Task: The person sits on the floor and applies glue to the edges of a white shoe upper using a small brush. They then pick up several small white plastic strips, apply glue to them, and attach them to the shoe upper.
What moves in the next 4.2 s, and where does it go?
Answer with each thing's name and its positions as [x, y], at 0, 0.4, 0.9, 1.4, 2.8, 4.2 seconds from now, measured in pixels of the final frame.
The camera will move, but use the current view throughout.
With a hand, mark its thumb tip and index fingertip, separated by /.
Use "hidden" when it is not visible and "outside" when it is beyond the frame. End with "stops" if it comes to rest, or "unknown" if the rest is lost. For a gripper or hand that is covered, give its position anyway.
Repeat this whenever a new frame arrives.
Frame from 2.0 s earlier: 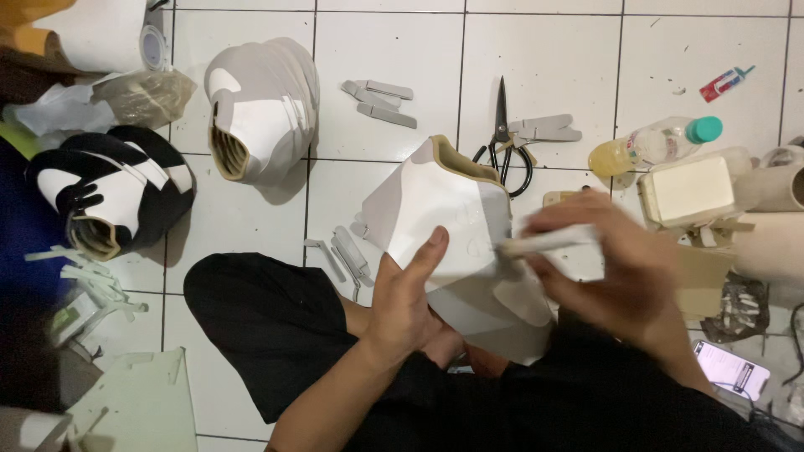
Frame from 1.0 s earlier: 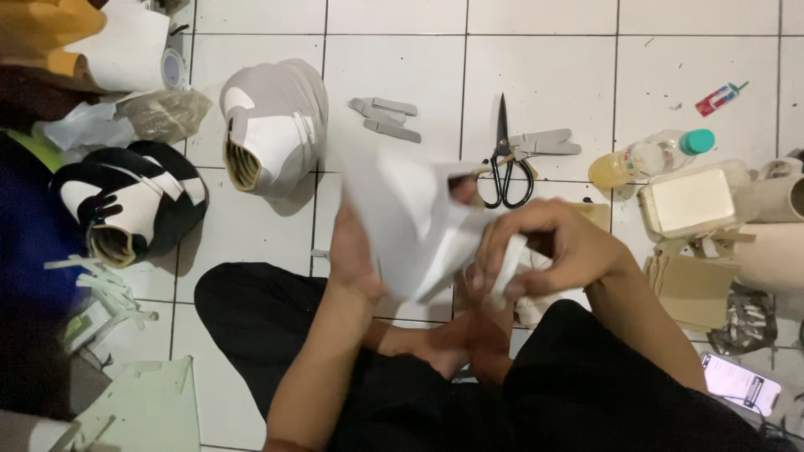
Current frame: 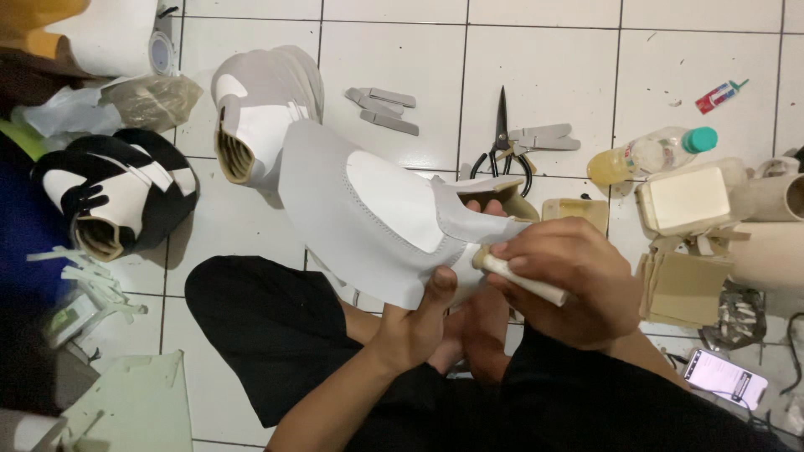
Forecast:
grey and white shoe upper: [396, 220] [400, 218] [410, 217] [421, 205] [368, 197] [411, 203]
small white glue brush: [519, 277] [515, 275] [510, 270] [642, 265] [634, 225] [505, 252]
left hand: [458, 276]/[475, 224] [454, 270]/[464, 217] [455, 262]/[468, 217] [427, 236]/[450, 209] [370, 216]/[382, 192] [456, 261]/[481, 214]
right hand: [492, 288]/[515, 274] [490, 281]/[500, 266] [491, 276]/[490, 263] [623, 286]/[647, 259] [628, 234]/[636, 230] [513, 257]/[510, 250]

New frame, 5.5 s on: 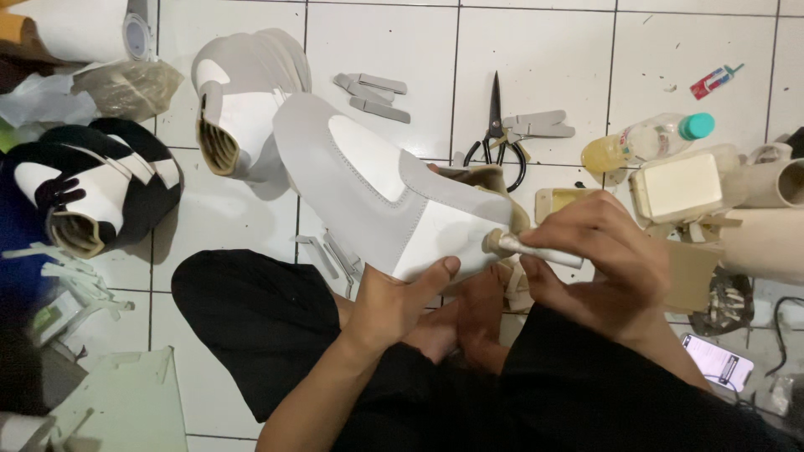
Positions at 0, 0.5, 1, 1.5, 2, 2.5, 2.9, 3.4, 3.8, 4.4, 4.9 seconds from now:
grey and white shoe upper: [389, 198] [390, 198] [395, 200] [406, 196] [397, 221] [451, 214] [431, 113] [417, 13] stops
small white glue brush: [534, 250] [517, 252] [525, 249] [718, 235] [565, 298] [567, 221] [573, 209] [585, 214] [620, 220] [567, 200] [505, 188]
left hand: [452, 265]/[443, 223] [456, 270]/[455, 234] [457, 272]/[454, 230] [386, 282]/[405, 220] [331, 239]/[357, 245] [344, 219]/[419, 194] [427, 121]/[437, 104] [400, 61]/[397, 61] [512, 190]/[522, 177] [581, 214]/[579, 205] [543, 200]/[535, 195]
right hand: [520, 260]/[525, 241] [501, 265]/[504, 246] [507, 260]/[508, 243] [729, 262]/[710, 228] [583, 307]/[555, 310] [579, 236]/[556, 226] [584, 213]/[567, 209] [600, 223]/[585, 224] [622, 227]/[629, 218] [569, 220]/[567, 227] [609, 147]/[668, 136]

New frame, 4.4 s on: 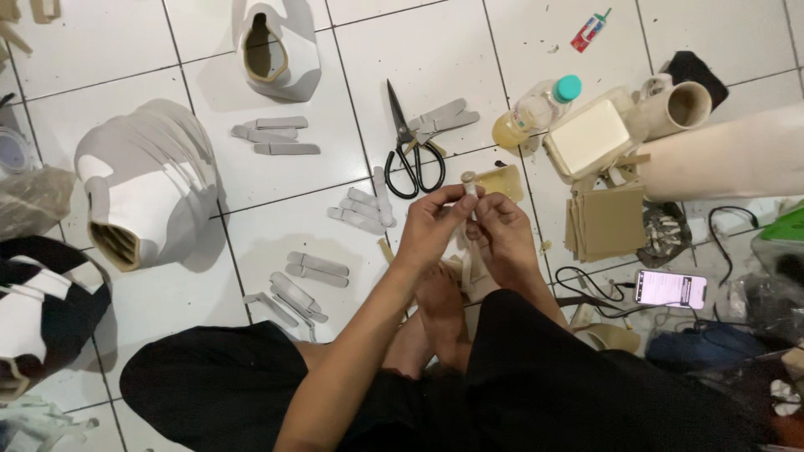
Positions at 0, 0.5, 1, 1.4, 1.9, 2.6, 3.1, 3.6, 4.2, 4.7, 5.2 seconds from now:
small white glue brush: [470, 192] [413, 195] [461, 162] [416, 192] [344, 196] [349, 204] [357, 204] [373, 195] [407, 187] [432, 183] [459, 179]
clear plastic bottle of yellow glue: [533, 113] [533, 114] [514, 201] [490, 213] [538, 220] [543, 210] [539, 209] [537, 207] [523, 218] [540, 210] [541, 217]
teal bottle cap: [567, 88] [562, 87] [514, 157] [448, 180] [378, 178] [376, 191] [383, 189] [390, 189] [426, 184] [451, 176] [491, 174]
left hand: [481, 204]/[480, 194] [450, 197]/[444, 193] [512, 200]/[517, 138] [475, 197]/[463, 209] [393, 188]/[380, 169] [390, 196]/[383, 180] [395, 195]/[392, 178] [398, 190]/[402, 174] [426, 188]/[437, 179] [458, 183]/[459, 169] [506, 179]/[497, 164]
right hand: [480, 209]/[481, 215] [501, 125]/[549, 101] [488, 243]/[506, 176] [471, 255]/[503, 201] [539, 264]/[568, 224] [557, 241]/[558, 207] [553, 242]/[560, 206] [549, 244]/[565, 205] [507, 247]/[541, 214] [508, 245]/[553, 209] [511, 247]/[563, 209]

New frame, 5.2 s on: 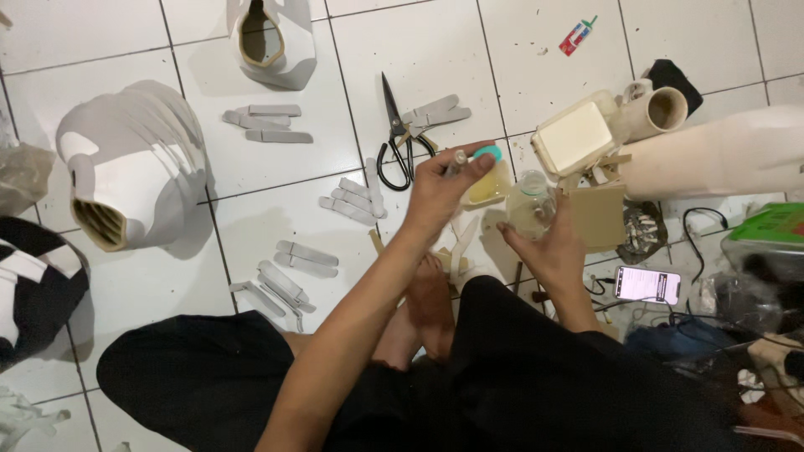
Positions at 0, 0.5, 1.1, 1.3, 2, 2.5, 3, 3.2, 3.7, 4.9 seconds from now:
small white glue brush: [455, 163] [494, 174] [493, 177] [488, 191] [485, 202] [417, 181] [412, 190] [407, 201] [386, 186] [499, 203]
clear plastic bottle of yellow glue: [531, 205] [527, 204] [525, 206] [525, 202] [530, 204] [493, 228] [526, 62] [535, 66] stops
teal bottle cap: [487, 156] [525, 167] [528, 171] [528, 170] [533, 171] [474, 201] [552, 30] [571, 32] stops
left hand: [501, 163]/[492, 151] [536, 184]/[523, 154] [542, 194]/[521, 138] [539, 217]/[519, 144] [510, 238]/[525, 162] [421, 210]/[433, 200] [424, 213]/[432, 202] [424, 235]/[411, 221] [398, 213]/[392, 199] [145, 239]/[127, 227]
right hand: [502, 234]/[552, 199] [504, 229]/[551, 192] [502, 230]/[546, 192] [502, 231]/[545, 192] [499, 236]/[539, 204] [491, 271]/[506, 229] [496, 68]/[562, 27] [499, 66]/[568, 46] [520, 120]/[548, 111] [505, 214]/[505, 214]

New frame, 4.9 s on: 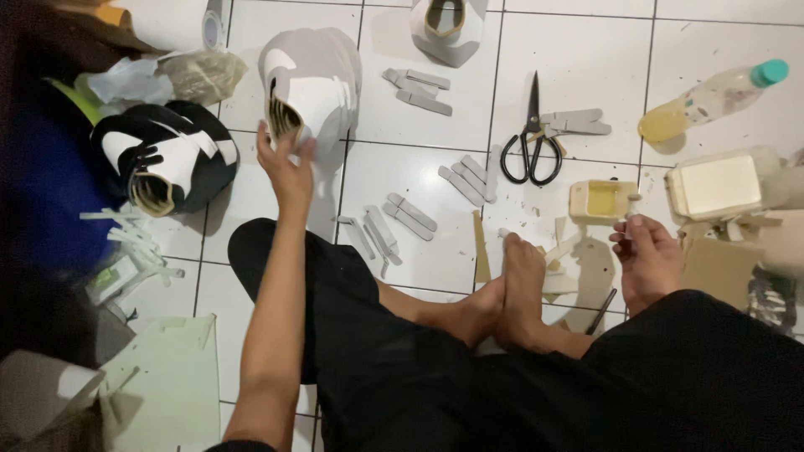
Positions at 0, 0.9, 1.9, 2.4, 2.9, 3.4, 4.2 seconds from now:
grey and white shoe upper: [308, 90] [516, 149] [411, 174] [414, 173] [414, 175] [421, 165] [485, 132]
small white glue brush: [632, 213] [622, 164] [639, 196] [621, 196] [636, 217] [623, 223] [630, 188]
left hand: [313, 144]/[301, 131] [456, 213]/[425, 175] [412, 177]/[432, 157] [414, 176]/[434, 158] [415, 176]/[436, 162] [438, 176]/[451, 158] [549, 163]/[551, 124]
right hand: [636, 226]/[634, 227] [639, 174]/[601, 175] [638, 204]/[637, 197] [613, 204]/[618, 198] [633, 225]/[641, 223] [647, 229]/[638, 234] [625, 215]/[653, 189]

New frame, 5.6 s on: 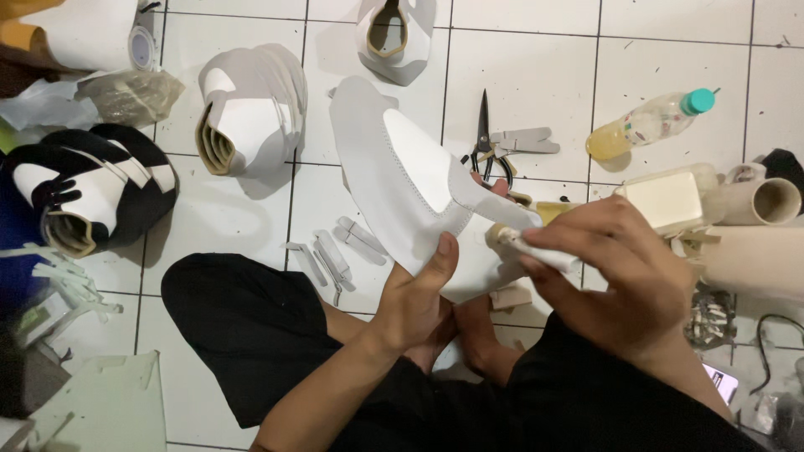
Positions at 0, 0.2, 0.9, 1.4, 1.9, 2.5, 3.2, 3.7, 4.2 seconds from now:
small white glue brush: [534, 247] [520, 247] [518, 252] [693, 204] [551, 252] [525, 258] [523, 255] [530, 259] [653, 233]
left hand: [450, 238]/[470, 204] [462, 243]/[485, 195] [458, 239]/[492, 201] [447, 238]/[469, 189] [442, 252]/[451, 207] [444, 253]/[452, 214] [445, 254]/[460, 224] [441, 257]/[456, 237] [397, 233]/[445, 190]
right hand: [520, 257]/[528, 240] [512, 258]/[515, 240] [509, 269]/[508, 245] [698, 226]/[701, 197] [543, 262]/[544, 245] [517, 268]/[513, 252] [518, 267]/[510, 250] [524, 281]/[519, 262] [669, 257]/[646, 231]

